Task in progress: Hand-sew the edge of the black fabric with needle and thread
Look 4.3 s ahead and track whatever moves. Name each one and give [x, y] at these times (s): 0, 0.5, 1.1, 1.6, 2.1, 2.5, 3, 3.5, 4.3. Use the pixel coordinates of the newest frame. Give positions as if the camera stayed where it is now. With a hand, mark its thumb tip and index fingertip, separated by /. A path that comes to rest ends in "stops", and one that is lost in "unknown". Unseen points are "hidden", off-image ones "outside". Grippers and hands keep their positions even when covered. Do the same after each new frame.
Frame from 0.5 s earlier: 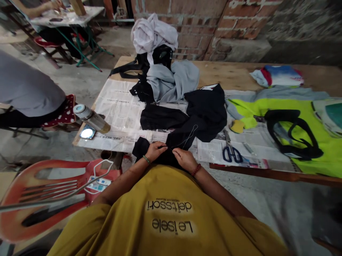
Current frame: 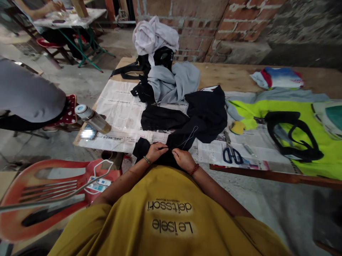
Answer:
needle with white thread: [173, 149] [171, 150] [170, 149] [169, 148] [169, 149] [172, 147] [167, 144] [168, 142] [165, 133]
right hand: [173, 153]/[172, 155] [172, 153]/[171, 154] [171, 152]/[171, 154] [169, 151]/[169, 152] [170, 150]/[170, 153] [174, 146]/[173, 148] [166, 145]/[165, 146] [168, 140]/[169, 140] [169, 133]/[167, 132]

